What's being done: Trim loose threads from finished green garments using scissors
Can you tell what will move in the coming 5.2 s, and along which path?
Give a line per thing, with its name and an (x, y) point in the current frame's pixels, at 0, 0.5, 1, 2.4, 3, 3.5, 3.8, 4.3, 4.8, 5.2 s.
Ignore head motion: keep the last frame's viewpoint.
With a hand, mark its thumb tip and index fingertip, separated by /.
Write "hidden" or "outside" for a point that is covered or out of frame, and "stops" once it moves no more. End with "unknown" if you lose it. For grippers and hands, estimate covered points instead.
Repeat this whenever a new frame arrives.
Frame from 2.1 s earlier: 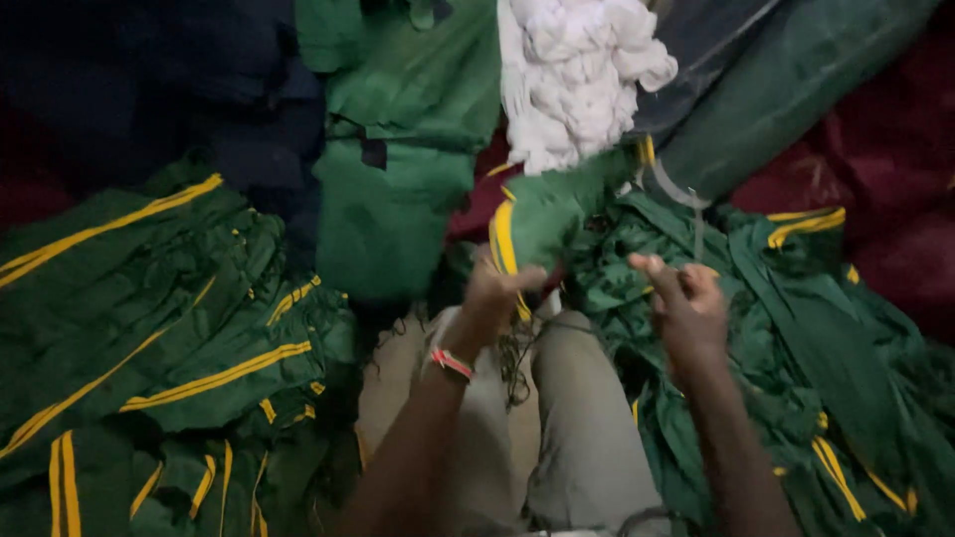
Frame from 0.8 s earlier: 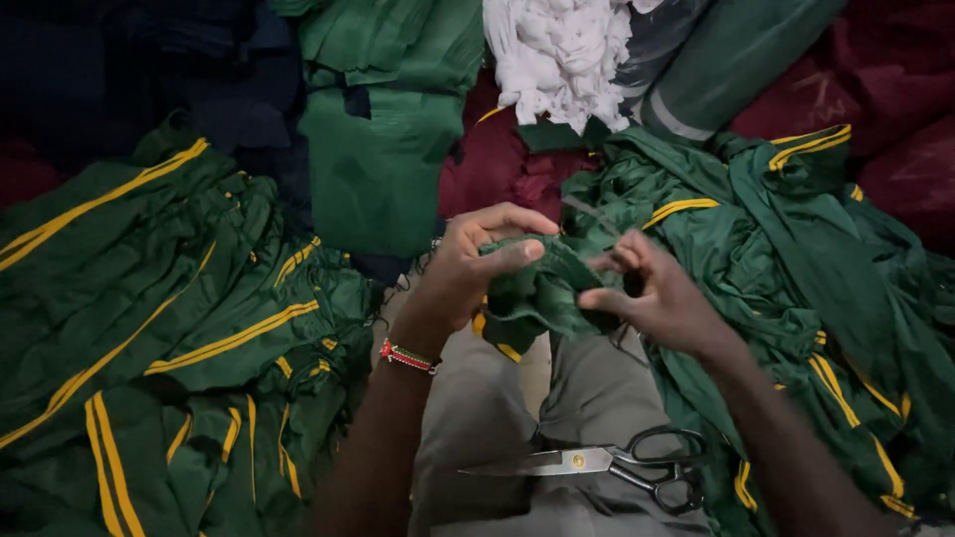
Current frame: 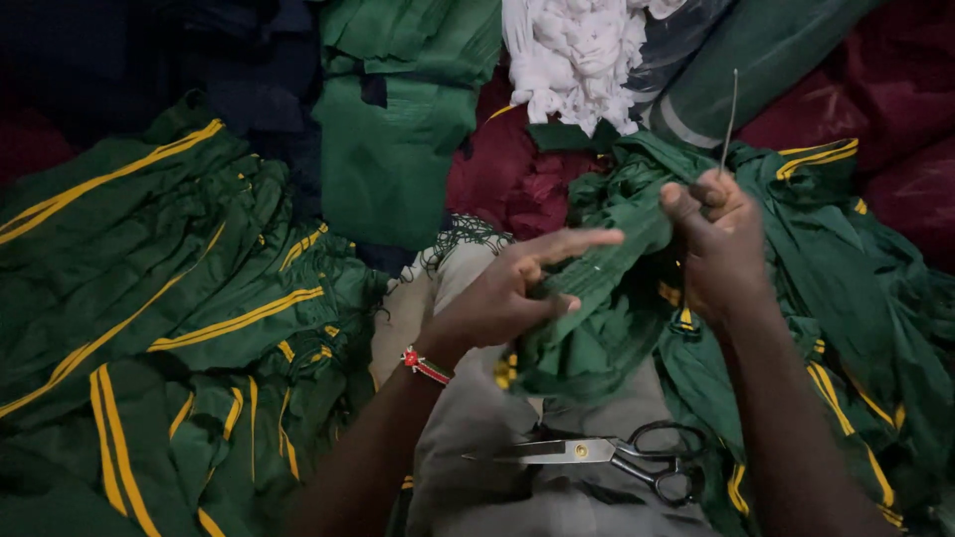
green shorts with yellow stripes: (597, 298) (576, 317) (580, 342) (583, 296) (585, 299) (574, 313) (575, 317) (588, 316) (591, 310) (605, 299)
thin metal threading needle: (728, 134) (616, 267) hidden hidden hidden hidden hidden hidden hidden hidden
dark green drawstring: (682, 291) hidden hidden hidden hidden (620, 336) (628, 352) (613, 351) (600, 350) (602, 342)
left hand: (593, 295)/(624, 229) (560, 305)/(610, 256) (600, 296)/(627, 262) (571, 266)/(580, 257) (575, 251)/(550, 272) (576, 268)/(578, 257) (594, 270)/(597, 248) (595, 268)/(592, 284) (584, 274)/(586, 270) (614, 252)/(620, 264)
right hand: (657, 187)/(704, 206) (652, 269)/(702, 300) (593, 284)/(573, 258) (616, 244)/(619, 254) (633, 254)/(630, 274) (603, 258)/(621, 254) (585, 266)/(590, 239) (577, 267)/(586, 228) (629, 259)/(639, 267) (621, 217)/(629, 241)

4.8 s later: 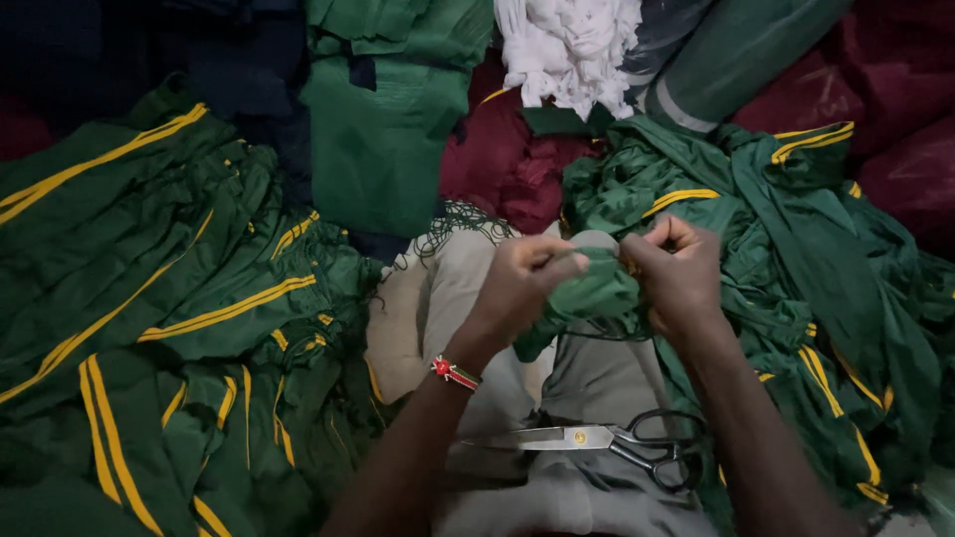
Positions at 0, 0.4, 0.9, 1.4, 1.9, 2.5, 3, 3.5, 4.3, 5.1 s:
green shorts with yellow stripes: (588, 295) (602, 284) (587, 256) (556, 263) (609, 271) (603, 294) (610, 302) (589, 302) (589, 330) (598, 283)
dark green drawstring: (597, 336) (598, 327) (609, 299) hidden hidden hidden hidden hidden hidden hidden
left hand: (581, 259)/(583, 255) (611, 237)/(616, 249) (550, 221)/(543, 250) (470, 275)/(480, 222) (579, 208)/(581, 208) (564, 253)/(580, 231) (599, 258)/(595, 263) (549, 256)/(573, 243) (614, 247)/(579, 223) (545, 253)/(544, 269)
right hand: (626, 244)/(636, 252) (618, 200)/(626, 225) (688, 214)/(697, 235) (728, 217)/(733, 212) (613, 245)/(637, 211) (666, 226)/(659, 223) (637, 231)/(659, 249) (605, 244)/(620, 233) (588, 218)/(597, 256) (685, 202)/(659, 211)

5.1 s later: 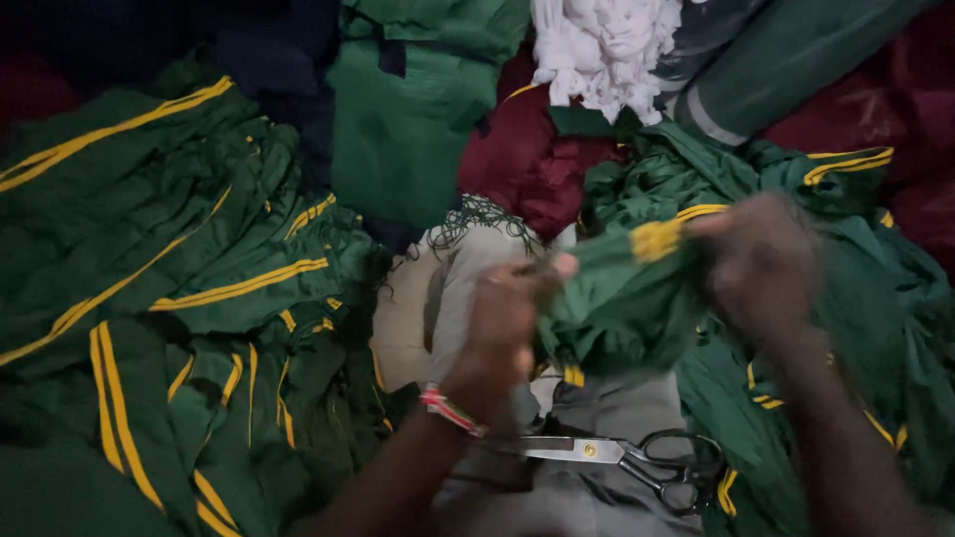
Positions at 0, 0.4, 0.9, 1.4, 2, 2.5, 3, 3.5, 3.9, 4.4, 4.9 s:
green shorts with yellow stripes: (624, 298) (619, 303) (649, 294) (613, 317) (610, 304) (589, 310) (591, 336) (610, 331) (605, 311) (595, 287) (611, 294)
left hand: (574, 264)/(570, 280) (617, 267)/(621, 280) (664, 240)/(616, 277) (634, 256)/(624, 266) (589, 280)/(601, 273) (543, 294)/(573, 269) (628, 276)/(626, 271) (608, 259)/(586, 302) (589, 270)/(598, 266) (525, 244)/(484, 300) (588, 224)/(584, 239)
right hand: (722, 222)/(693, 229) (668, 252)/(670, 246) (669, 263)/(667, 206) (611, 261)/(601, 205) (643, 265)/(637, 255) (627, 251)/(641, 252) (631, 242)/(622, 269) (657, 270)/(664, 291) (652, 305)/(681, 295) (697, 294)/(713, 232) (629, 219)/(629, 200)

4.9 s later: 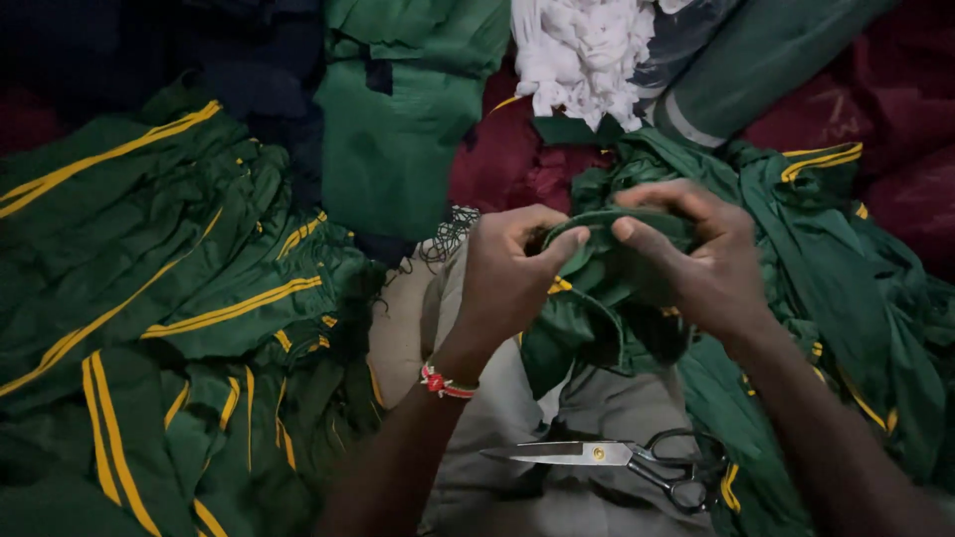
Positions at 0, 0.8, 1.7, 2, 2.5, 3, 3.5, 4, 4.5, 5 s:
green shorts with yellow stripes: (609, 295) (609, 291) (608, 315) (604, 317) (629, 304) (622, 293) (644, 288) (631, 291) (627, 297) (619, 316)
left hand: (583, 229)/(580, 243) (551, 272)/(566, 248) (603, 274)/(601, 290) (621, 267)/(626, 275) (612, 263)/(562, 299) (568, 275)/(566, 336) (646, 233)/(645, 249) (566, 278)/(597, 232) (617, 256)/(617, 259) (610, 262)/(614, 256)
right hand: (621, 222)/(620, 205) (659, 235)/(669, 230) (630, 249)/(632, 255) (617, 231)/(622, 245) (696, 245)/(689, 266) (716, 226)/(723, 219) (659, 248)/(678, 250) (658, 216)/(662, 217) (671, 230)/(653, 239) (591, 266)/(607, 223)

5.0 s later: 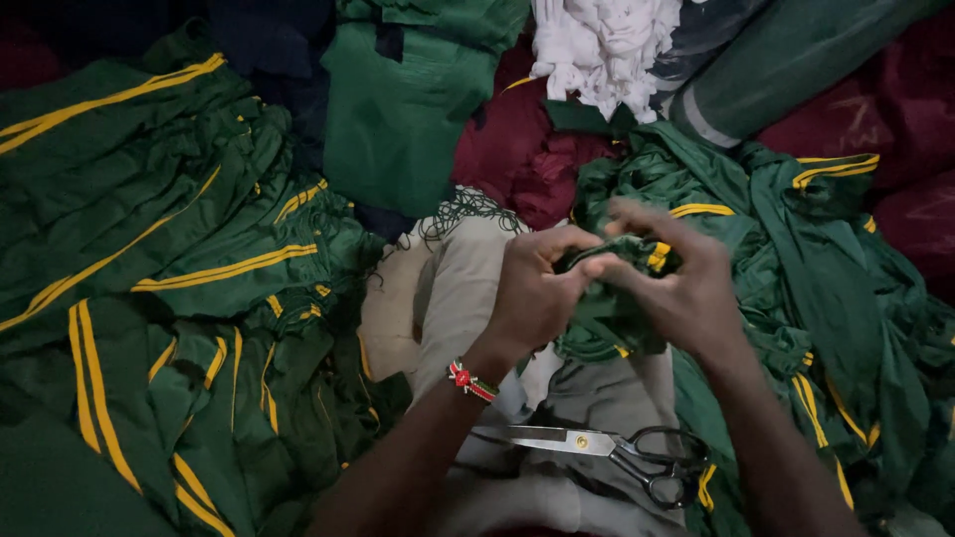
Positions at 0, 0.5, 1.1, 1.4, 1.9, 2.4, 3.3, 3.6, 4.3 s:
green shorts with yellow stripes: (615, 306) (604, 305) (634, 292) (655, 275) (641, 262) (640, 245) (641, 282) (651, 288) (652, 301)
left hand: (611, 250)/(616, 244) (597, 278)/(603, 264) (636, 242)/(611, 266) (610, 233)/(572, 258) (622, 241)/(621, 268) (577, 182)/(600, 227) (583, 272)/(614, 244) (625, 230)/(624, 244) (622, 234)/(614, 256)
right hand: (591, 253)/(611, 209) (636, 247)/(639, 258) (743, 227)/(660, 248) (758, 220)/(766, 240) (664, 212)/(660, 184) (701, 285)/(733, 136) (693, 230)/(697, 236) (684, 241)/(698, 250) (711, 241)/(686, 252)

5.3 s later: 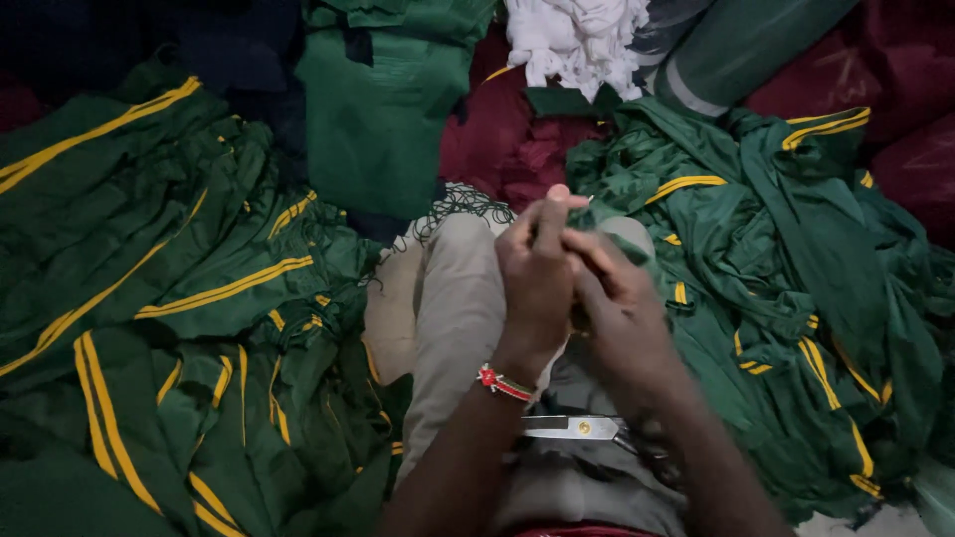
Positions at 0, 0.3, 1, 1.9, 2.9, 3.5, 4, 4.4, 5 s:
green shorts with yellow stripes: (615, 254) (611, 301) (592, 296) (562, 251) (552, 280) (591, 281) (595, 284) (651, 295) (588, 317)
thin metal threading needle: (588, 200) (621, 238) (659, 223) (645, 198) (617, 150) (876, 254) (844, 342) hidden hidden
dark green drawstring: hidden hidden hidden (624, 268) (519, 403) hidden hidden hidden (538, 331)
left hand: (553, 195)/(581, 207) (587, 220)/(597, 251) (607, 227)/(616, 245) (656, 297)/(652, 264) (517, 181)/(492, 199) (381, 187)/(374, 196) (402, 146)/(396, 162) (521, 164)/(532, 186) (583, 240)/(585, 234)
right hand: (562, 252)/(553, 225) (620, 236)/(576, 230) (687, 178)/(680, 198) (605, 237)/(647, 227) (592, 236)/(610, 205) (818, 322)/(846, 295) (819, 389)/(821, 390) unknown

